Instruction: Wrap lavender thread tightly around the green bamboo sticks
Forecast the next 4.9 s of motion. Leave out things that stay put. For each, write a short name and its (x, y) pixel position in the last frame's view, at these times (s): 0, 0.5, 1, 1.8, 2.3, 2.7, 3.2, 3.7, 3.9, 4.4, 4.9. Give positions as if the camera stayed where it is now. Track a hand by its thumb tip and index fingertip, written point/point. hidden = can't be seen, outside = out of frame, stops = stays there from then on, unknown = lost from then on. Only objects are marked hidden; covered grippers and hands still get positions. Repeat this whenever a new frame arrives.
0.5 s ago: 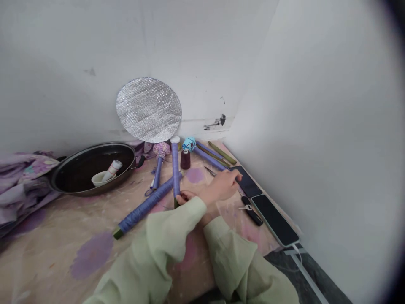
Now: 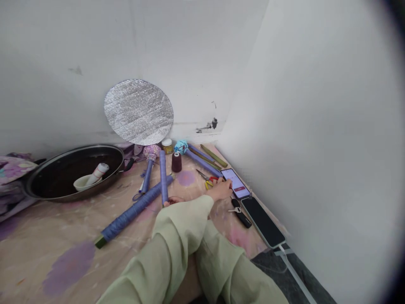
bamboo stick partly wrapped in lavender thread: hidden (162, 170) (112, 168) (97, 156) (105, 172) (98, 176) (84, 179) (103, 167) (104, 164) (84, 168) (90, 164)
left hand: (238, 191)/(235, 184) (160, 162)/(157, 153) (117, 166)/(118, 159) (109, 160)/(110, 149) (108, 160)/(116, 152) (102, 161)/(107, 154) (99, 165)/(105, 156) (105, 159)/(113, 153) (110, 165)/(106, 156) (97, 164)/(96, 152) (103, 166)/(106, 155)

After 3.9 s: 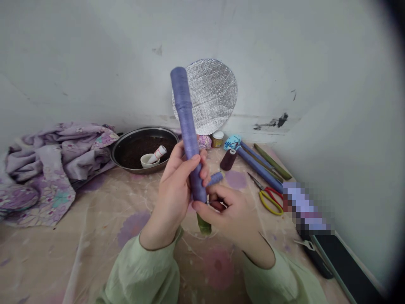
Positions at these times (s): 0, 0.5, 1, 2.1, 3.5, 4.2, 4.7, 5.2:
bamboo stick partly wrapped in lavender thread: (192, 152) (176, 152) (183, 150) (187, 181) (229, 146) (235, 145) (221, 139) (207, 151)
left hand: (204, 155)/(198, 144) (187, 150)/(188, 136) (196, 155)/(198, 142) (180, 138)/(187, 142) unknown
right hand: (196, 202)/(214, 211) (200, 207)/(199, 215) (204, 200)/(205, 210) (200, 218)/(202, 223) (232, 177)/(230, 188) (239, 181)/(238, 194) (224, 192)/(225, 195) (211, 196)/(212, 201)

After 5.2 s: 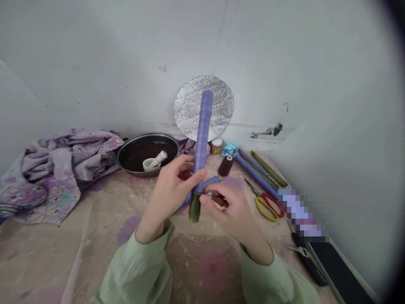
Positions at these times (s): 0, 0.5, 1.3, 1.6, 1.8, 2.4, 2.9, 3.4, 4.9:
bamboo stick partly wrapped in lavender thread: (201, 156) (201, 150) (202, 162) (200, 163) (200, 163) (199, 168) (205, 168) (208, 173) (203, 181)
left hand: (208, 172)/(202, 165) (208, 171)/(201, 164) (210, 173)/(205, 170) (208, 171)/(201, 169) (207, 171)/(201, 168) (205, 169)/(202, 168) (210, 165)/(213, 169) (211, 164)/(218, 168) (206, 195)/(213, 189)
right hand: (204, 196)/(204, 201) (207, 193)/(206, 201) (208, 197)/(208, 208) (207, 198)/(206, 208) (204, 199)/(203, 208) (203, 199)/(205, 211) (205, 195)/(195, 211) (207, 187)/(207, 203) (199, 195)/(210, 209)

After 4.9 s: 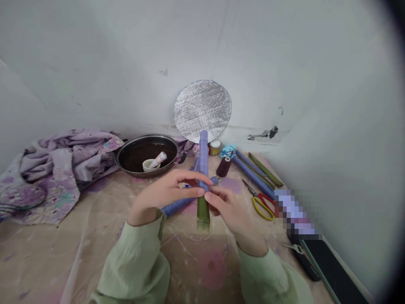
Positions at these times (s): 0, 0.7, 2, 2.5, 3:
bamboo stick partly wrapped in lavender thread: (203, 180) (188, 188) hidden (155, 175) (159, 178)
left hand: (206, 193)/(212, 187) (187, 201)/(196, 198) unknown
right hand: (199, 193)/(209, 207) (187, 201)/(189, 218) (221, 170)/(225, 165) (223, 164)/(227, 161) (232, 160)/(229, 159)

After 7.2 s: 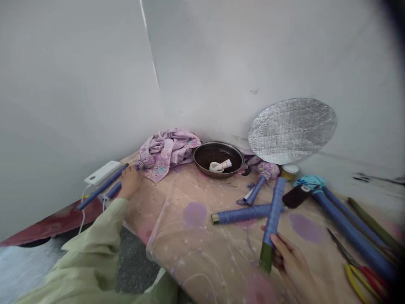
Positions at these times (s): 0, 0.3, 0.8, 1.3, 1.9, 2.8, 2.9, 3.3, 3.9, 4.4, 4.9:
bamboo stick partly wrapped in lavender thread: (273, 223) (274, 223) (280, 223) (281, 228) (280, 229) (271, 231) (271, 230) (270, 231) (270, 230) (273, 225) (293, 191)
mallet with floral cloth head and lavender handle: (127, 179) (128, 174) (154, 186) (210, 199) (218, 205) (192, 196) (185, 193) (171, 184) (172, 178) (188, 173) (188, 173)
left hand: (148, 168)/(144, 164) (140, 170)/(136, 167) (158, 180)/(158, 184) (211, 187)/(214, 200) (224, 192)/(221, 199) (200, 187)/(202, 192) (195, 187)/(196, 187) (181, 181)/(180, 180) (182, 173)/(180, 170) (205, 178)/(204, 178) (319, 187)/(315, 180)
right hand: (269, 235)/(265, 235) (271, 234)/(263, 237) (277, 235)/(265, 234) (279, 234)/(268, 233) (276, 234)/(270, 240) (268, 236)/(266, 243) (267, 235)/(264, 243) (264, 236)/(265, 244) (266, 235)/(264, 242) (270, 233)/(265, 241) (279, 219)/(292, 232)

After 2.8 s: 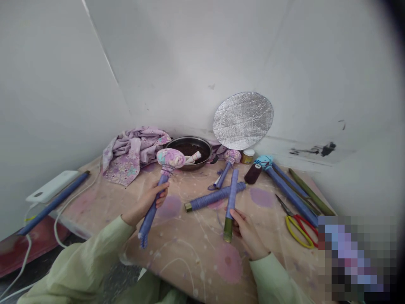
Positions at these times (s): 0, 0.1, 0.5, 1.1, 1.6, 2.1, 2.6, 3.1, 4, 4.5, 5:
bamboo stick partly wrapped in lavender thread: (231, 205) (231, 205) (230, 206) (231, 205) (230, 200) (234, 167) (231, 154) (233, 159) (227, 169) (221, 161) (224, 160)
mallet with floral cloth head and lavender handle: (159, 190) (153, 190) (140, 184) (142, 178) (151, 169) stops
left hand: (170, 181)/(172, 186) (165, 182)/(167, 182) (153, 179)/(152, 179) (154, 172)/(152, 169) (173, 172)/(173, 172) (247, 160)/(247, 156) (242, 150)/(247, 146) (244, 153)/(249, 151) (238, 157)/(237, 155) (233, 147)/(231, 149) (236, 151)/(233, 151)
right hand: (228, 209)/(229, 217) (227, 209)/(227, 217) (226, 211)/(229, 218) (226, 210)/(228, 216) (226, 206)/(226, 214) (226, 192)/(236, 200) (222, 195)/(224, 196) (226, 193)/(233, 201) (221, 192)/(232, 202) (225, 187)/(228, 195) (230, 186)/(234, 193)

